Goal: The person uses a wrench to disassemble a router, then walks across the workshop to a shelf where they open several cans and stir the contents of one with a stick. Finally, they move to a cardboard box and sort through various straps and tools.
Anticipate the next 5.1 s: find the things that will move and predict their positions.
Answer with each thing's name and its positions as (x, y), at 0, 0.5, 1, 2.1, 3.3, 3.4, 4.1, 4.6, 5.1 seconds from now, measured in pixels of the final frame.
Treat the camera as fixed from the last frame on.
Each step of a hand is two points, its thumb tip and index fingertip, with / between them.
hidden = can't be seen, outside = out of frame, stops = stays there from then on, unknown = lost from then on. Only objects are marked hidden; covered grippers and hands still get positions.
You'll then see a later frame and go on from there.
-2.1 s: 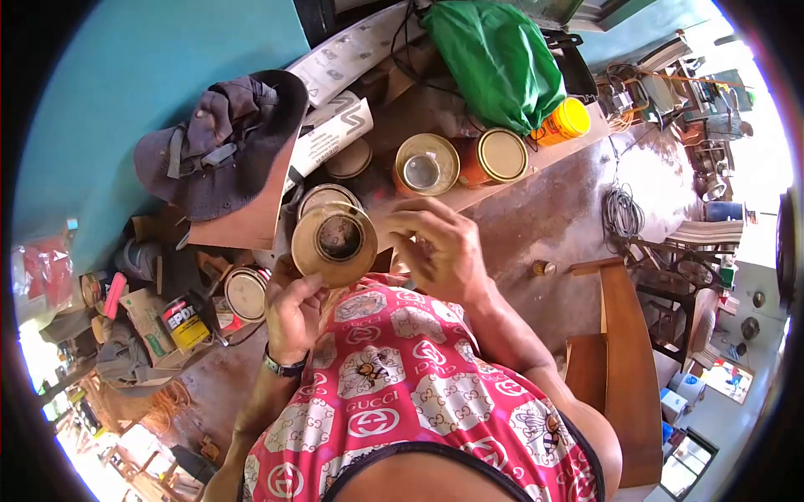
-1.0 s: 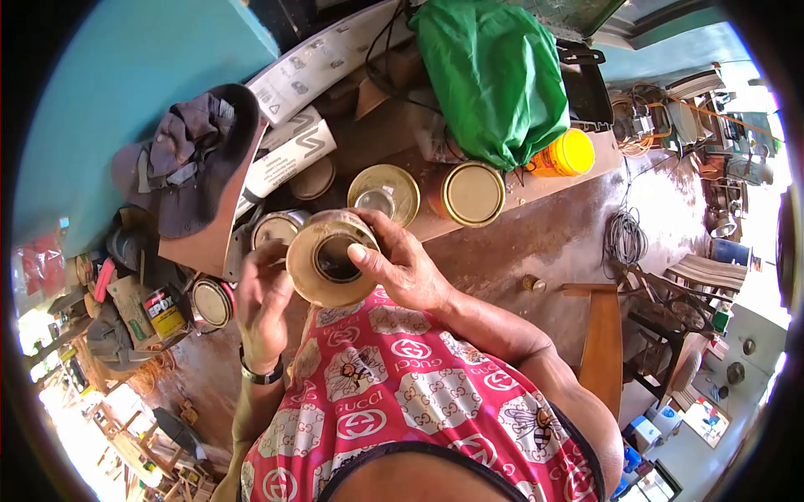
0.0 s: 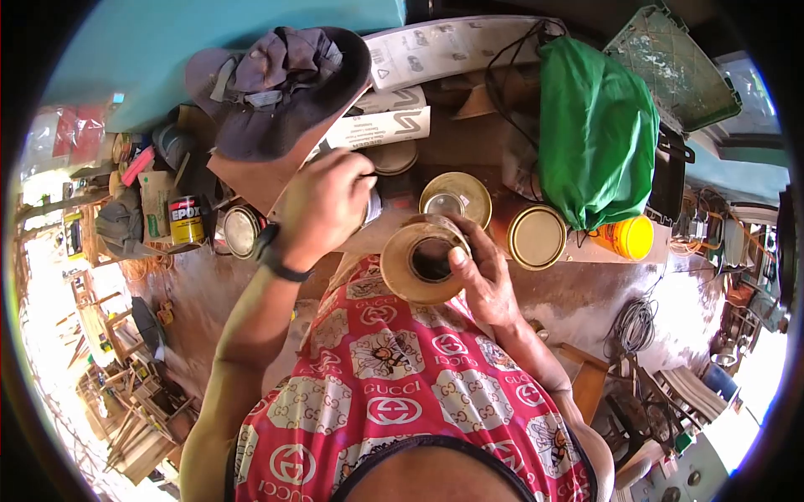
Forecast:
small gold tin can: (425, 261) (464, 256) (489, 256) (384, 275) (413, 303) (408, 300) (492, 255) (558, 268) (520, 261)
large gold can lid: (393, 156) (398, 156) (406, 158) (377, 284) (369, 302) (372, 297) (334, 206) stops
left hand: (367, 175)/(365, 167) (407, 164)/(399, 165) (392, 146)/(412, 131) (359, 276)/(345, 226) (351, 333)/(347, 275) (356, 327)/(352, 272) (376, 254)/(348, 202) (470, 217)/(468, 178) (459, 214)/(455, 185)
right hand: (453, 251)/(445, 216) (489, 254)/(482, 219) (516, 258)/(510, 218) (394, 291)/(416, 245) (433, 305)/(426, 282) (434, 300)/(417, 275) (536, 268)/(526, 236) (598, 289)/(588, 254) (556, 280)/(550, 244)

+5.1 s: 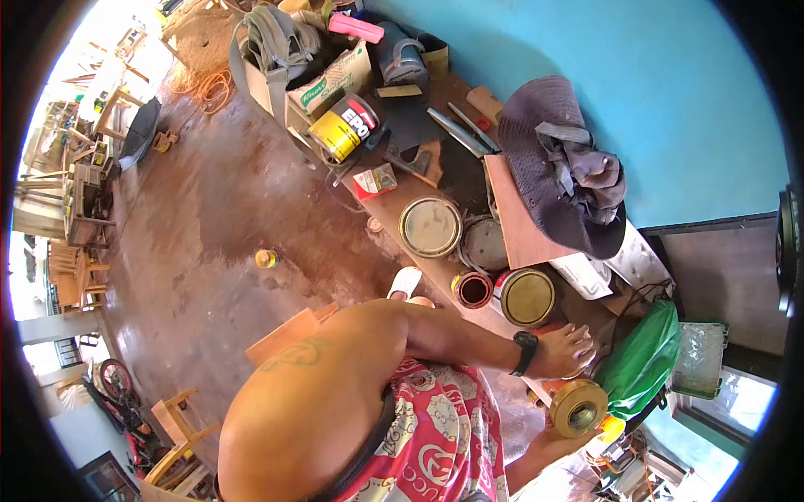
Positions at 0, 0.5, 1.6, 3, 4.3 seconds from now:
small gold tin can: (578, 409) (563, 419) (568, 388) (569, 386) (622, 358)
small round metal lid: (581, 358) (588, 360) (574, 387) (552, 392) (607, 335)
left hand: (579, 364)/(591, 348) (574, 368)/(596, 354) (543, 423)/(558, 412) (593, 407)/(601, 383) (651, 370)/(659, 344)
right hand: (600, 430)/(595, 409) (583, 441)/(579, 420) (575, 405)/(572, 383) (603, 422)/(604, 395) (615, 446)/(616, 444)

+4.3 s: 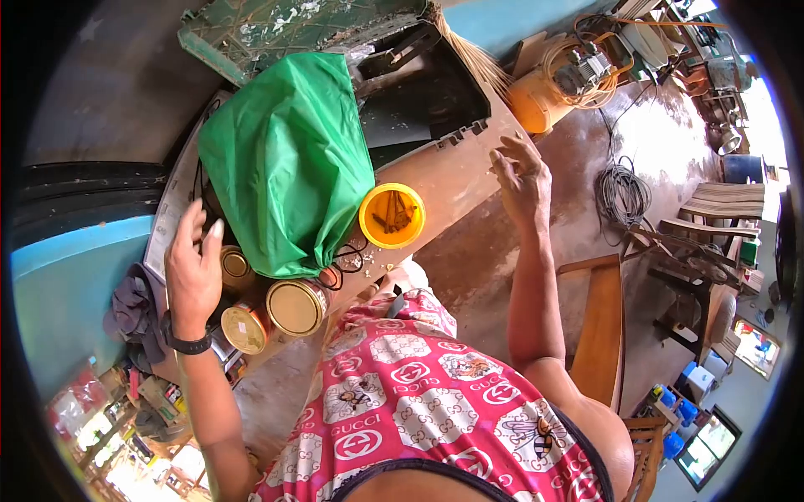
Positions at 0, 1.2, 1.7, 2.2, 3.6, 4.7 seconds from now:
green drawstring bag: (289, 161) (124, 212) (179, 201) (184, 206) (191, 200) (189, 197)
black sandpaper sheet: (408, 129) (408, 129) (408, 129) (385, 138) (428, 115) (479, 60)
left hand: (220, 225)/(198, 204) (53, 241)/(48, 237) (148, 228)/(151, 219) (153, 222)/(154, 213) (156, 218)/(158, 210) (159, 217)/(161, 208)
right hand: (495, 154)/(503, 140) (439, 118)/(442, 104) (422, 114)/(426, 88) (419, 109)/(418, 84) (506, 95)/(491, 75) (558, 62)/(532, 24)

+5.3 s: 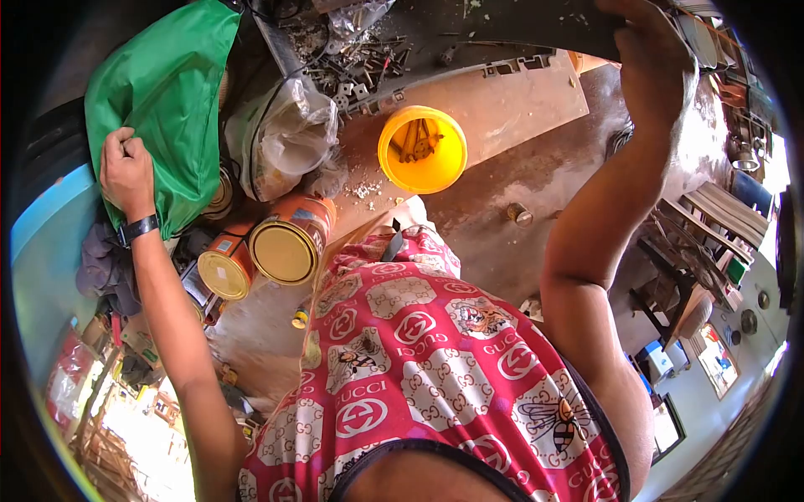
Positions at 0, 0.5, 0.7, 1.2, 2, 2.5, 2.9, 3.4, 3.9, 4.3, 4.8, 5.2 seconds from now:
green drawstring bag: (161, 110) (169, 111) (170, 112) (171, 110) (168, 115) (169, 115) (171, 113) (172, 112) (171, 112) (169, 111) (164, 130) (164, 130)
black sandpaper sheet: (540, 23) (552, 30) (559, 19) outside outside (465, 31) (438, 32) stops
wooden hand plane: outside outside outside outside outside outside outside outside outside outside (649, 19) (659, 38)
clear empty plastic bag: (358, 18) (358, 18) (358, 18) (358, 18) (358, 18) (358, 18) (358, 18) (358, 18) (358, 18) (358, 18) outside outside
left hand: (126, 138)/(126, 128) (124, 140)/(126, 130) (125, 141)/(126, 130) (122, 142)/(123, 133) (118, 145)/(120, 135) (117, 145)/(118, 135) (116, 144)/(117, 134) (115, 145)/(115, 134) (116, 144)/(116, 134) (113, 146)/(112, 133) outside outside
right hand: (629, 49)/outside (628, 69)/(617, 26) (633, 59)/(623, 18) (632, 31)/outside (631, 23)/outside (553, 34)/outside outside outside unknown

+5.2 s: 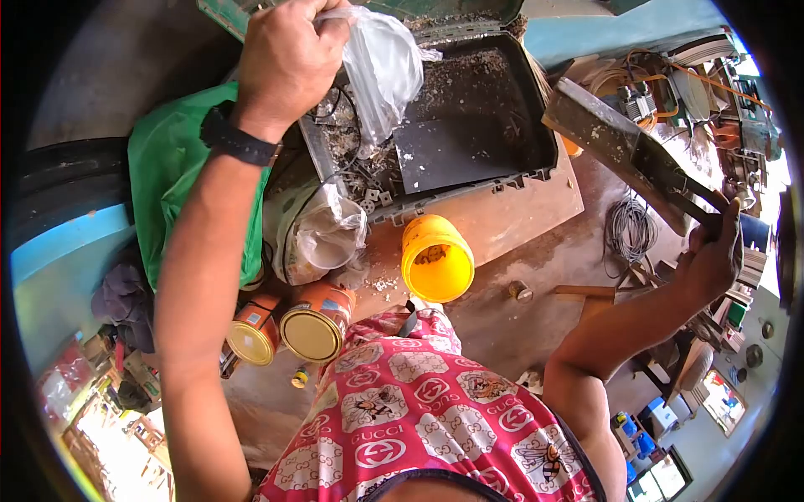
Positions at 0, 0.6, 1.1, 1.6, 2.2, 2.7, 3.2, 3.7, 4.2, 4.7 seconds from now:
wooden hand plane: (628, 153) (608, 141) (504, 132) (445, 96) (437, 89) stops
clear empty plastic bag: (381, 69) (362, 47) (429, 66) stops
plastic bag holding a white cup: (322, 236) (322, 236) (322, 236) (322, 236) (317, 223) (294, 223) (300, 216) (310, 215) (319, 203) (319, 203)
small plastic packet of nails: (352, 270) (352, 270) (352, 270) (352, 270) (352, 270) (352, 270) (352, 270) (345, 268) (360, 273) (367, 256)
left hand: (350, 16)/(342, 6) outside (267, 83)/(261, 65) (207, 237)/(205, 222) (343, 266)/(327, 254) (271, 235)/(263, 239) (280, 239)/(271, 242) (287, 271)/(280, 262) (299, 300)/(289, 290) (303, 322)/(295, 312)
right hand: (733, 205)/(719, 198) (724, 181)/(707, 173) (624, 112)/(606, 120) (540, 54)/(528, 65) (528, 80)/(519, 80) (560, 140)/(561, 119) (375, 322)/(351, 288) (363, 299)/(349, 274) (366, 277)/(375, 247) (367, 263)/(386, 238)

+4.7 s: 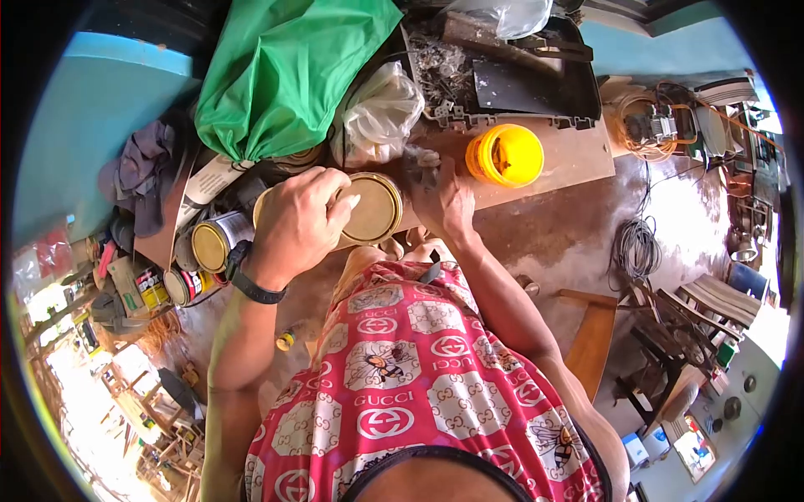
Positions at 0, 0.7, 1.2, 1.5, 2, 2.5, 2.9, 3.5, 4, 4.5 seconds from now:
small plastic packet of nails: (422, 167) (439, 175) (445, 171) (439, 169) (437, 167) (435, 166) (429, 166) (435, 170) (428, 167) (424, 164)
left hand: (352, 197)/(345, 185) (361, 204)/(353, 190) (366, 200)/(359, 185) (411, 203)/(410, 191) (413, 177)/(408, 176) (397, 165)/(393, 168) (428, 200)/(422, 194) (430, 220)/(407, 205) (385, 242)/(367, 169) (393, 231)/(353, 171)
right hand: (415, 182)/(437, 163) (457, 182)/(433, 179) (464, 173)/(430, 176) (458, 177)/(431, 177) (450, 179)/(424, 173) (449, 178)/(421, 171) (442, 180)/(422, 173) (448, 188)/(439, 173) (438, 200)/(455, 166) (424, 221)/(421, 195)

